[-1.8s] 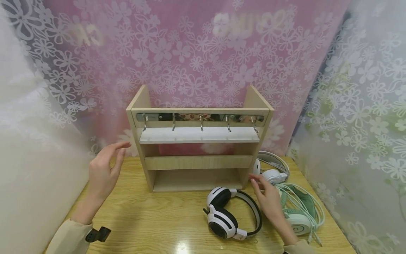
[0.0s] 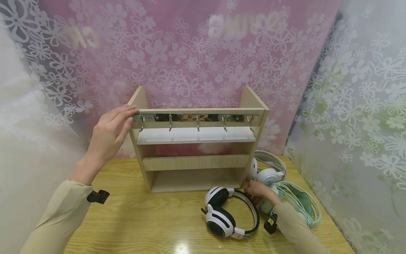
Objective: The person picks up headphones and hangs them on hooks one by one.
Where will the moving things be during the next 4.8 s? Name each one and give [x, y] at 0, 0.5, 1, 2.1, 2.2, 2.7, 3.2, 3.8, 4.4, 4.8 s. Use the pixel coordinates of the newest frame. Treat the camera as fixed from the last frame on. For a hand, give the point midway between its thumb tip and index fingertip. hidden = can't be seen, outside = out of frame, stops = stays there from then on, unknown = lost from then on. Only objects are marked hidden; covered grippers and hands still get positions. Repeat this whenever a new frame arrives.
black and white headphones: [229, 212] [229, 212] hidden [218, 207] stops

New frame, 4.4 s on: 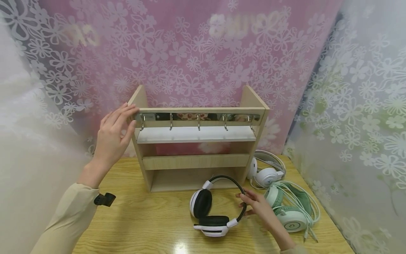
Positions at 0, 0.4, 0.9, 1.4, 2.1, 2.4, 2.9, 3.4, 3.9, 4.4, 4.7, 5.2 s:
black and white headphones: [217, 207] [217, 208] [217, 208] [216, 206] [213, 205] [213, 205] [213, 203] [208, 197] [201, 189] [190, 186] [184, 183] [174, 181]
right hand: [244, 190] [242, 186] [240, 182] [235, 177] [232, 180] [232, 177] [231, 175] [227, 169] [220, 160] [209, 156] [203, 153] [192, 149]

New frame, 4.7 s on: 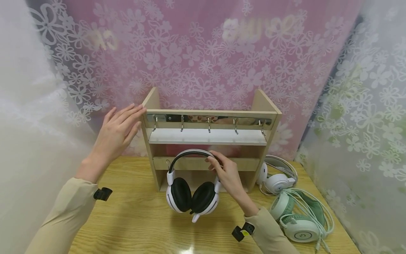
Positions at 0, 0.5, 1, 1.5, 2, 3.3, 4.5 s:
black and white headphones: [193, 184] [183, 181] [172, 179] [165, 176] [161, 172] [157, 161] [156, 159]
right hand: [212, 155] [202, 150] [191, 147] [182, 144] [177, 141] [172, 133] [180, 138]

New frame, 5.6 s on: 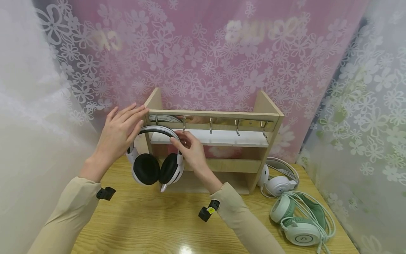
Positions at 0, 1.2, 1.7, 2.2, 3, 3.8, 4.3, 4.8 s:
left hand: [150, 117] [157, 117] [162, 117] stops
right hand: [177, 136] [184, 137] [198, 139] [215, 144] [250, 156] [286, 174] [314, 184] [333, 194]

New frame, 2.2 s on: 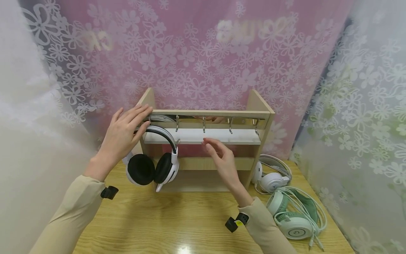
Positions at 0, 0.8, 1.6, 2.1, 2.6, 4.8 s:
right hand: [209, 142] [243, 154] [279, 170] [305, 179] [323, 189] [327, 212]

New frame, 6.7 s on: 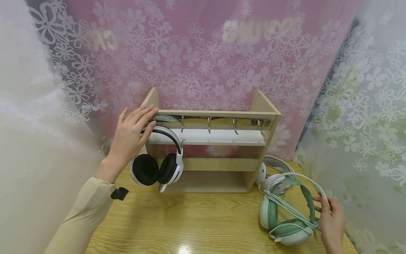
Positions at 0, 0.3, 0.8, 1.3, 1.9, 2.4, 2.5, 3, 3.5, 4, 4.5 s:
mint green headphones: [292, 210] [291, 205] [286, 200] [276, 196] [259, 193] [245, 191] [242, 190] [234, 189] [226, 185] [221, 180] [217, 175]
right hand: [325, 194] [324, 190] [320, 181] [306, 174] [287, 169] [271, 166] [269, 165] [262, 163] [254, 158] [250, 150] [245, 144]

